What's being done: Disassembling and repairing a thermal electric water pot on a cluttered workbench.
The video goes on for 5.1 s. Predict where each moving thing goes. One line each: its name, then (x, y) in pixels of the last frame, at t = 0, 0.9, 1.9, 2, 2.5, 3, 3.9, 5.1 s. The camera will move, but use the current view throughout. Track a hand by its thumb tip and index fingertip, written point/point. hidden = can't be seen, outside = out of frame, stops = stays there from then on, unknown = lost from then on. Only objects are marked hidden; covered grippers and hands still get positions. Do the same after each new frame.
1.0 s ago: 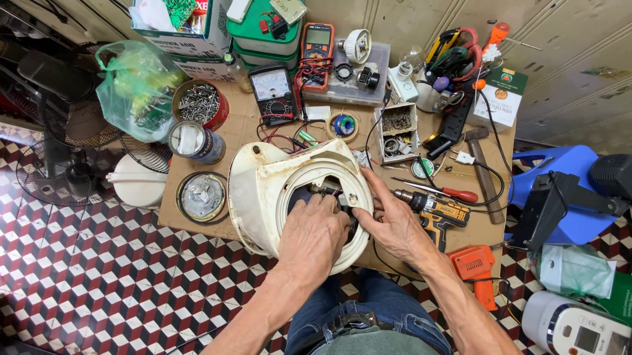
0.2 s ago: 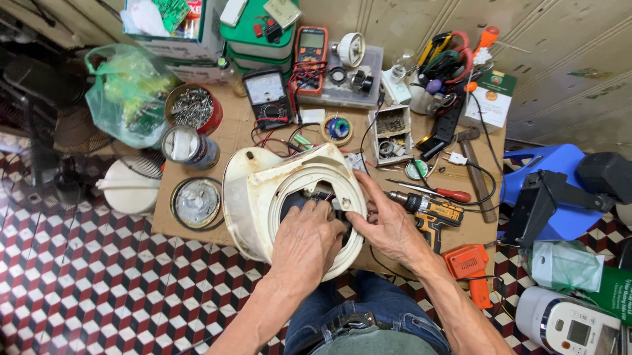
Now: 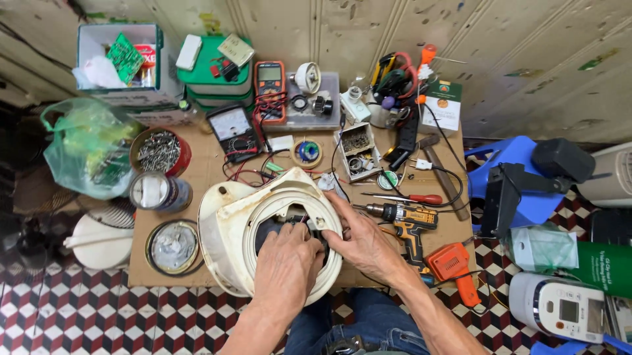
cream electric water pot: (270, 235) (286, 221) (283, 216) (283, 215) (279, 212) (274, 207) (279, 212) (301, 217)
left hand: (322, 256)/(317, 254) (333, 246)/(325, 235) (332, 235)/(324, 226) (333, 235)/(326, 226) (330, 234)/(322, 224) (313, 228)/(312, 228) (329, 231)/(321, 226) (349, 219)/(339, 214)
right hand: (326, 234)/(327, 189) (359, 214)/(355, 189) (407, 162)/(410, 149) (415, 152)/(415, 141) (410, 132)/(403, 131) (414, 107)/(405, 105) (398, 124)/(405, 100) (366, 234)/(368, 229)

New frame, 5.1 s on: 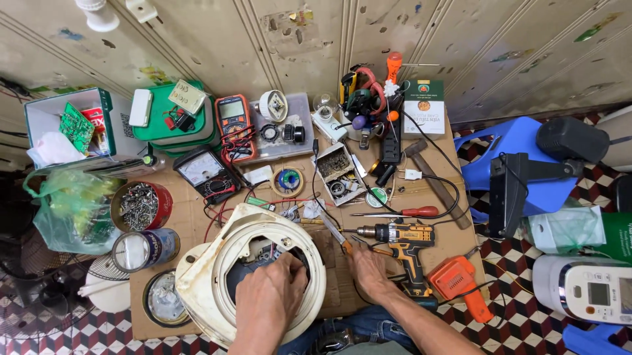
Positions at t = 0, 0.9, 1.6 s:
orange-handled knife: (342, 240) (407, 283) (349, 295)
left hand: (303, 271)/(295, 265) (300, 291)/(292, 279) (295, 290)/(291, 284)
right hand: (352, 255)/(355, 249) (392, 294)/(398, 270) (341, 294)/(342, 293)

